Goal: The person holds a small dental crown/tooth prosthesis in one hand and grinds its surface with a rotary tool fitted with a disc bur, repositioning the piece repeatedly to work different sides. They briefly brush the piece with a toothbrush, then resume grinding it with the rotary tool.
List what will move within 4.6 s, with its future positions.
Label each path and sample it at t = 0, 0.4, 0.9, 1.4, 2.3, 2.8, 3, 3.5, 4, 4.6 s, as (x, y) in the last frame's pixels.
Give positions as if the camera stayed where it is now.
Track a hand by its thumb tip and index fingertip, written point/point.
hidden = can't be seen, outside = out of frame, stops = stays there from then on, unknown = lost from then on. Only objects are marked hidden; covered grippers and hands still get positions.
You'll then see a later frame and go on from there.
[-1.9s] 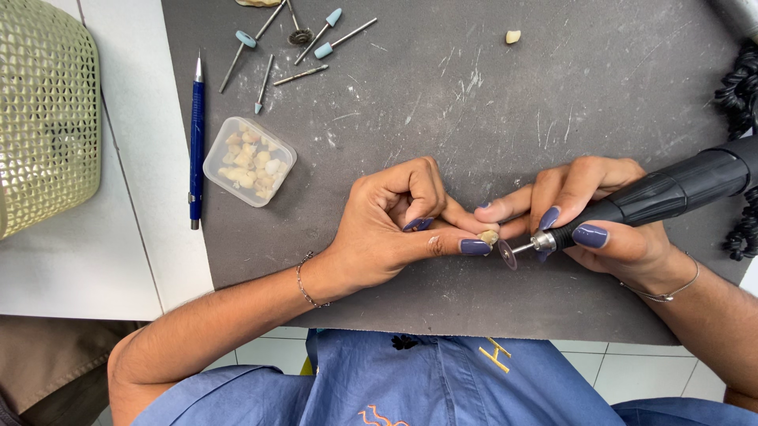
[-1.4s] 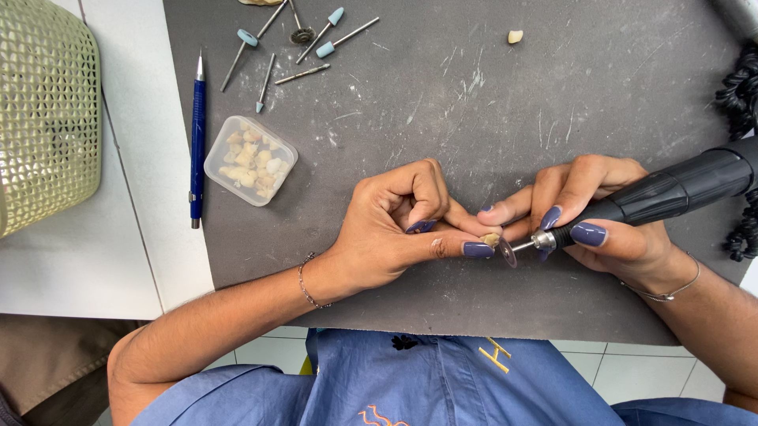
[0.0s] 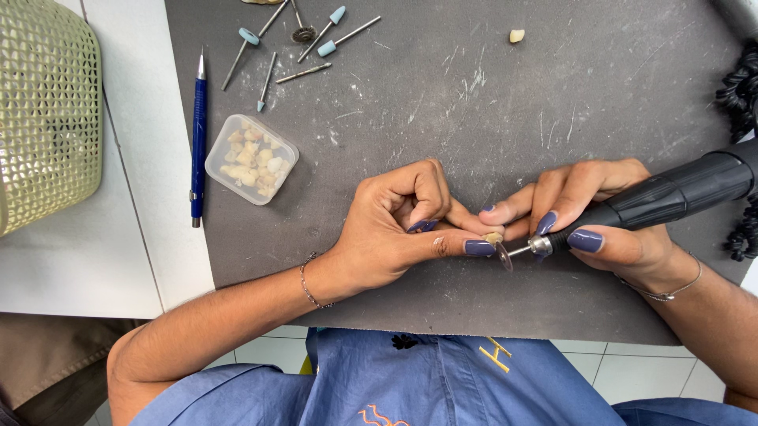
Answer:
small ivory dental crown: (493, 238) (493, 237) (494, 237) (476, 213) stops
black rotary tool with disc bur: (655, 200) (658, 196) (660, 195) (660, 211) (636, 280) (635, 282) (631, 287) stops
left hand: (469, 239)/(412, 224) (468, 236)/(413, 224) (468, 235)/(413, 222) (460, 217)/(406, 208) (457, 214)/(403, 215) stops
right hand: (574, 230)/(559, 227) (581, 223)/(563, 221) (582, 219)/(567, 218) (603, 224)/(584, 198) (533, 255)/(560, 220) (533, 258)/(553, 224) (531, 262)/(548, 225) (534, 273)/(547, 233) (525, 262)/(543, 232) (536, 271)/(551, 231)

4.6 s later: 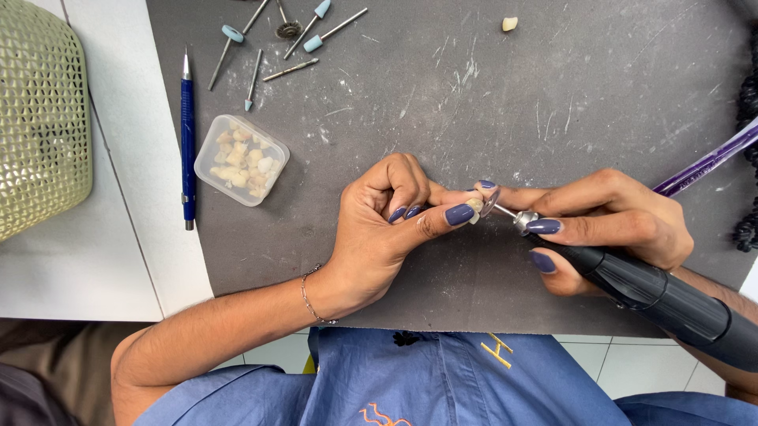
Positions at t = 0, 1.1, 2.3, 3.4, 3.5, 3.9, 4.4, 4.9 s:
right hand: (535, 264)/(549, 223) (525, 257)/(541, 225) (522, 252)/(539, 220) (536, 271)/(544, 232) (537, 262)/(552, 220) (540, 262)/(553, 222) (537, 262)/(551, 222) (536, 267)/(548, 226)

